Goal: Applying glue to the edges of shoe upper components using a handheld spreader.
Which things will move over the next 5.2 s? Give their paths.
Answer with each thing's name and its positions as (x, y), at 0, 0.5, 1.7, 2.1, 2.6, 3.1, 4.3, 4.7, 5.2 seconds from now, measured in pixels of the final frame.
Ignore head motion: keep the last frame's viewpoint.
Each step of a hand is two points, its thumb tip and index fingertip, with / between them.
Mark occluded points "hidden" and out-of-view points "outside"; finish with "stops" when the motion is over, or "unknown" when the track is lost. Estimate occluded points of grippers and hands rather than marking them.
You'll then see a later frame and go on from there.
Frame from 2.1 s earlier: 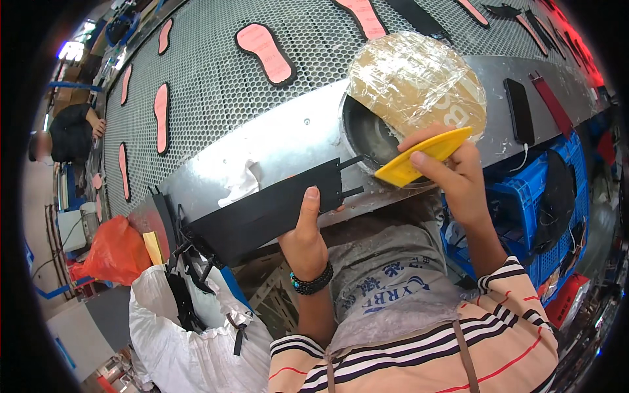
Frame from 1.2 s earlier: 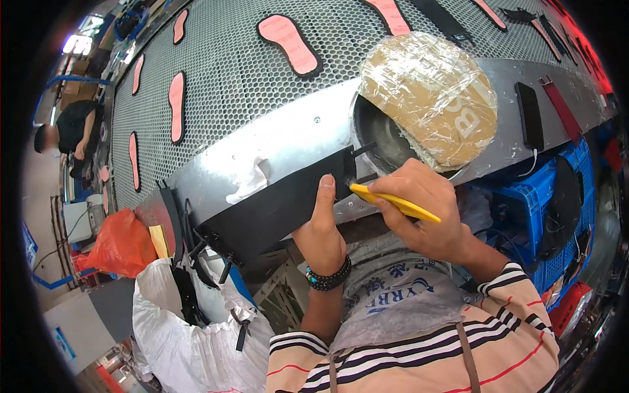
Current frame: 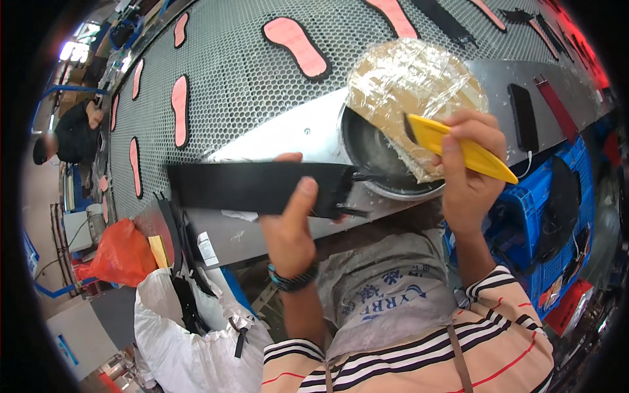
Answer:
yellow glue brush: (460, 148) (506, 151) (438, 148) (416, 169) (421, 160) (417, 167) (442, 182) (438, 201) (479, 199)
black shoe upper piece: (260, 188) (374, 13) stops
black shoe upper piece: (169, 226) (169, 226) (115, 232) (200, 222) (240, 227) (271, 221) (259, 229) (255, 231) (331, 229)
left hand: (301, 173)/(293, 156) (263, 74)/(260, 63) (130, 268)/(126, 246) (222, 225)/(243, 197) (255, 213)/(260, 201) (294, 198)/(308, 200) (287, 203)/(288, 191) (276, 210)/(286, 197) (337, 259)/(345, 234)
right hand: (445, 141)/(453, 133) (495, 142)/(506, 136) (431, 154)/(424, 137) (412, 172)/(405, 160) (414, 165)/(409, 153) (407, 169)/(398, 154) (419, 190)/(421, 177) (406, 198)/(410, 189) (430, 188)/(415, 169)

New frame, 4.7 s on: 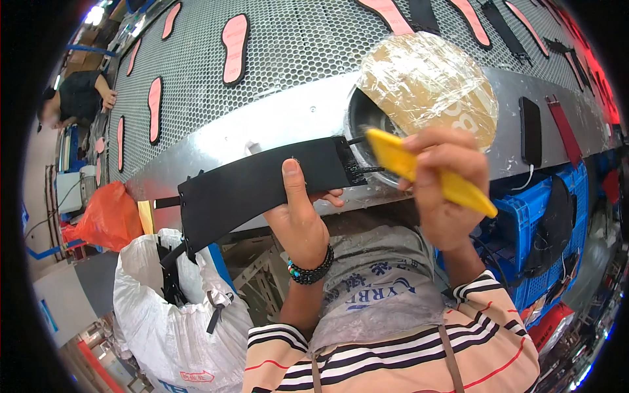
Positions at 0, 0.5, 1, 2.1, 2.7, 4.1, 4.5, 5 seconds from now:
yellow glue brush: (429, 172) (464, 175) (432, 170) (410, 162) (380, 202) (408, 167) (435, 174) (464, 166)
black shoe upper piece: (262, 183) (337, 193) (294, 135) (257, 194) (259, 199) (234, 225) (204, 118) outside
left hand: (287, 162)/(297, 155) (333, 217)/(344, 198) (308, 194)/(310, 146) (295, 179)/(293, 168) (304, 179)/(290, 164) (278, 189)/(252, 171) (243, 115)/(252, 116) (199, 181)/(177, 168)
right hand: (402, 167)/(407, 157) (423, 159)/(413, 140) (379, 163)/(385, 162) (397, 160)/(399, 150) (371, 209)/(363, 192) (395, 155)/(406, 147) (414, 163)/(419, 159) (452, 162)/(454, 151)

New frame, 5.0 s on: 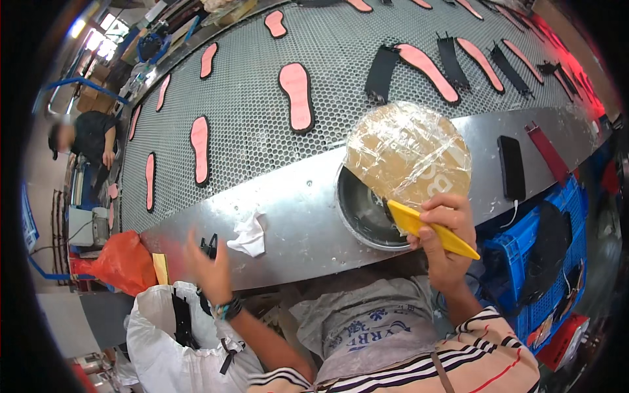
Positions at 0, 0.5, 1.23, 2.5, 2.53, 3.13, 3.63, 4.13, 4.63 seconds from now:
yellow glue brush: (432, 230) (417, 216) (382, 228) (364, 281) (367, 280) (367, 260) (399, 225) (397, 233) (397, 237)
black shoe upper piece: (208, 249) (166, 251) (260, 234) (258, 222) (258, 222) (243, 252) (238, 246) (306, 270) (246, 254)
left hand: (216, 246)/(196, 232) (170, 267)/(162, 259) (286, 246)/(268, 224) (294, 235)/(277, 222) (295, 234)/(277, 221) (281, 239)/(261, 232) (273, 249)/(259, 235) (277, 297)/(305, 253) (269, 233)/(272, 210)
right hand: (423, 228)/(423, 219) (418, 219)/(410, 203) (376, 229)/(372, 219) (363, 293)/(350, 281) (367, 294)/(354, 280) (364, 255)/(363, 251) (385, 218)/(383, 213) (360, 238)/(363, 222) (366, 223)/(372, 220)

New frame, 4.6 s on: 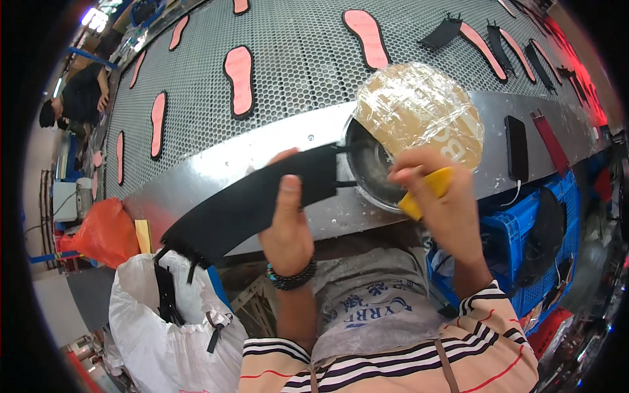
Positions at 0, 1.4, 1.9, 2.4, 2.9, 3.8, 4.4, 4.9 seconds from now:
yellow glue brush: (426, 192) (388, 204) (393, 216) (396, 211) (427, 195) (490, 197) (444, 194) (407, 214)
black shoe upper piece: (251, 201) (268, 227) (276, 225) (270, 219) (263, 213) (365, 31) stops
bundle of black shoe uppers: (167, 295) (167, 295) (167, 295) (167, 295) (167, 295) (167, 295) (167, 295) (151, 339)
left hand: (281, 176)/(283, 153) (311, 200)/(307, 187) (316, 194)/(314, 180) (308, 188)/(305, 173) (293, 188)/(285, 169) (321, 44)/(315, 48) (144, 301)/(139, 310) (139, 313)/(149, 321)
right hand: (395, 172)/(398, 170) (374, 201)/(374, 192) (379, 211)/(381, 200) (389, 204)/(388, 194) (417, 182)/(419, 172) (500, 182)/(496, 177) (464, 189)/(447, 174) (418, 203)/(403, 199)

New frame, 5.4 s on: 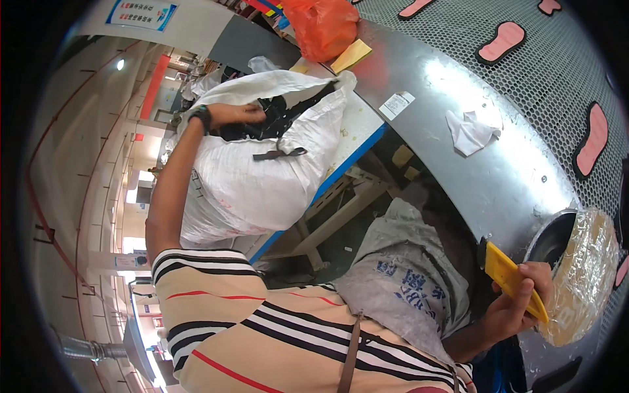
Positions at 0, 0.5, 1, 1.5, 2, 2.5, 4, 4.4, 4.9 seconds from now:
yellow glue brush: (514, 281) (507, 274) (485, 303) (476, 279) (465, 258) (458, 260) (465, 325) (536, 309) (515, 275)
bundle of black shoe uppers: (267, 118) (297, 106) (329, 90) (302, 102) (314, 96) (336, 91) (365, 69) (336, 72) (336, 72)
black shoe upper piece: hidden hidden hidden hidden hidden hidden hidden (261, 1) (405, 125)
left hand: (251, 135)/(261, 121) (299, 125)/(306, 114) (383, 44)/(367, 45) (245, 97)/(240, 98) (259, 89)/(246, 86) (289, 113)/(294, 102) (364, 41)/(366, 36) outside (395, 102)/(430, 128)
right hand: (527, 280)/(522, 271) (526, 273)/(518, 263) (501, 302)/(496, 290) (495, 275)/(480, 267) (491, 249)/(480, 241) (481, 260)/(478, 246) (492, 321)/(478, 310) (533, 306)/(541, 294) (515, 271)/(525, 260)

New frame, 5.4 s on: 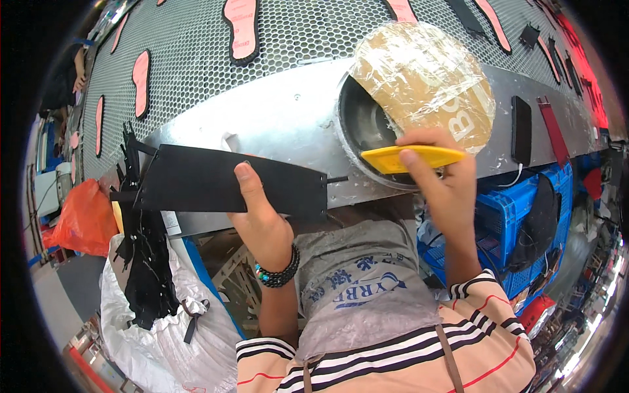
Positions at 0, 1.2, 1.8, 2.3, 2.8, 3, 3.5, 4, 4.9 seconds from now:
yellow glue brush: (412, 158) (401, 216) (427, 166) (406, 161) (387, 230) (407, 234) (402, 208) (402, 183) (429, 176)
black shoe upper piece: (234, 184) (206, 173) (208, 167) (293, 237) (292, 256) (292, 258) (293, 252) (304, 250) (313, 234)
left hand: (240, 170)/(251, 162) (199, 157)/(207, 144) (221, 151)/(223, 128) (299, 243)/(318, 214) (300, 265)/(322, 210) (299, 269)/(325, 216) (292, 262)/(316, 208) (303, 269)/(331, 206) (320, 238)/(339, 193)
right hand: (408, 151)/(408, 141) (381, 211)/(385, 204) (412, 164)/(419, 150) (397, 163)/(396, 151) (387, 248)/(375, 237) (397, 259)/(385, 244) (388, 207)/(390, 199) (385, 175)/(387, 168) (412, 178)/(414, 171)

